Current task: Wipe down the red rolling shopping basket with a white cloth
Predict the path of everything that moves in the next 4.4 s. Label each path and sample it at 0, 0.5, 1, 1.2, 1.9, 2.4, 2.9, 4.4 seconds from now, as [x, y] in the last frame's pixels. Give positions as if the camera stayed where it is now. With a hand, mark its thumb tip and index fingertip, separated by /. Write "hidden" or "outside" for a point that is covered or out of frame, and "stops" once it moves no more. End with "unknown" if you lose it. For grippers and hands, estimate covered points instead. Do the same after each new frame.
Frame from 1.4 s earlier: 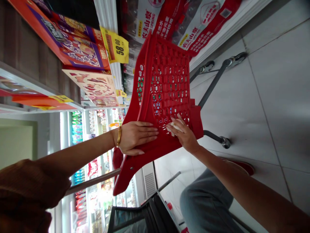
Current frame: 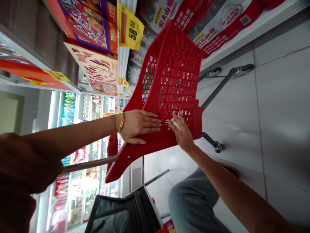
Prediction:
white cloth: [175, 123] [188, 125] [178, 119] [168, 107] [175, 115] [190, 120] [172, 104] [192, 115]
left hand: [146, 143]/[162, 133] [146, 142]/[161, 131] [148, 139]/[166, 120] [149, 138]/[166, 114] [150, 138]/[168, 117] [151, 137]/[169, 119] [151, 137]/[168, 116] [151, 138]/[169, 121]
right hand: [174, 128]/[168, 121] [186, 129]/[181, 122] [177, 122]/[176, 112] [161, 116]/[158, 106] [173, 122]/[169, 114] [186, 127]/[182, 120] [169, 114]/[164, 103] [189, 120]/[184, 113]

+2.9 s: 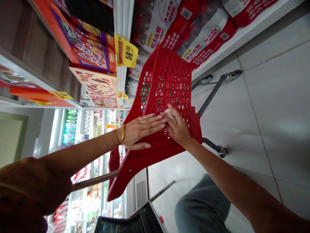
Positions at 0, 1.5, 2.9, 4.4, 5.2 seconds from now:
white cloth: [169, 113] [189, 121] [181, 121] [154, 117] [155, 117]
red rolling shopping basket: [164, 110] [163, 110] [162, 116] hidden [158, 119]
left hand: [151, 147]/[165, 126] [151, 148]/[167, 130] [151, 154]/[166, 134] unknown
right hand: [166, 123]/[160, 113] [187, 126]/[181, 120] [180, 127]/[175, 120] [153, 126]/[144, 118] [155, 125]/[148, 118]

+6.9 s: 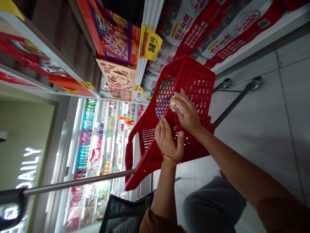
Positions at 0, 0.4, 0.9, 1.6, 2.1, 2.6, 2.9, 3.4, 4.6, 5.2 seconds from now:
white cloth: [175, 105] [173, 116] [178, 127] [189, 129] [192, 128] [179, 125] [183, 127] [198, 129] [179, 121] [192, 125]
red rolling shopping basket: [176, 115] [174, 120] [173, 120] [173, 119] [174, 119] [174, 120] [174, 120] [173, 118] [171, 122] [170, 122]
left hand: [181, 133]/[166, 117] [179, 135]/[166, 122] [173, 136]/[165, 123] [174, 135]/[165, 123] unknown
right hand: [174, 109]/[169, 99] [173, 120]/[171, 112] [176, 135]/[169, 128] [188, 138]/[183, 132] [189, 137]/[185, 130] [174, 133]/[167, 130] [180, 134]/[172, 129] [195, 136]/[191, 130] [175, 131]/[168, 124] [189, 133]/[184, 128]

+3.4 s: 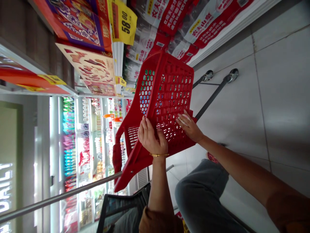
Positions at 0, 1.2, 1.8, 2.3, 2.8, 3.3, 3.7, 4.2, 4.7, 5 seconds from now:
white cloth: [185, 118] [163, 112] [178, 115] [183, 116] [159, 114] [155, 109] [157, 112] [169, 115] [180, 116] [157, 114]
red rolling shopping basket: [157, 109] [155, 114] [154, 113] [154, 115] stops
right hand: [182, 125]/[177, 120] [161, 123]/[152, 116] [176, 123]/[170, 118] [181, 124]/[175, 119] [160, 122]/[152, 117] [150, 128]/[143, 116] [156, 122]/[146, 119] [170, 124]/[160, 121] [178, 125]/[171, 121] [158, 125]/[148, 122]

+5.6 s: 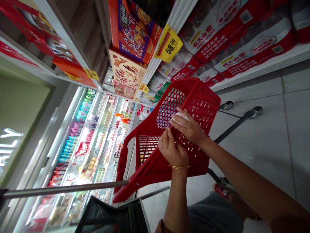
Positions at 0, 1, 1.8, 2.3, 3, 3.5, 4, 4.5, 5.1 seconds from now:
white cloth: [179, 117] [171, 132] [172, 130] [174, 125] [169, 129] [170, 130] [174, 123] [172, 125] [178, 121]
red rolling shopping basket: [173, 127] [154, 146] [152, 146] [151, 146] [150, 146] [150, 145] stops
left hand: [174, 144]/[170, 127] [168, 153]/[165, 138] [169, 150]/[166, 135] [168, 151]/[165, 135] [167, 150]/[165, 136] [165, 150]/[164, 137] [167, 150]/[165, 136] [172, 146]/[168, 130] [168, 146]/[168, 131]
right hand: [177, 127]/[168, 124] [170, 134]/[168, 130] [172, 138]/[164, 135] [175, 133]/[168, 131] [170, 138]/[162, 135] [172, 136]/[164, 134] [176, 129]/[169, 127] [173, 132]/[166, 129] [181, 126]/[171, 121]

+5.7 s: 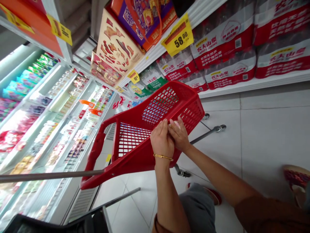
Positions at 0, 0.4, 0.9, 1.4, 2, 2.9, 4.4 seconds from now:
white cloth: [176, 125] [177, 125] [183, 128] [187, 130] [181, 119] [189, 129] [188, 112]
red rolling shopping basket: [153, 127] [159, 124] [162, 123] [163, 122] [165, 122] stops
left hand: [165, 135]/[168, 120] [167, 135]/[169, 118] [167, 133]/[169, 116] [168, 133]/[170, 116] [169, 130]/[172, 117] [169, 130]/[171, 115] [176, 127]/[178, 109]
right hand: [169, 134]/[165, 127] [173, 133]/[167, 129] [181, 135]/[176, 131] [185, 137]/[180, 132] [172, 126]/[168, 120] [185, 136]/[182, 130] [182, 120]/[182, 111]

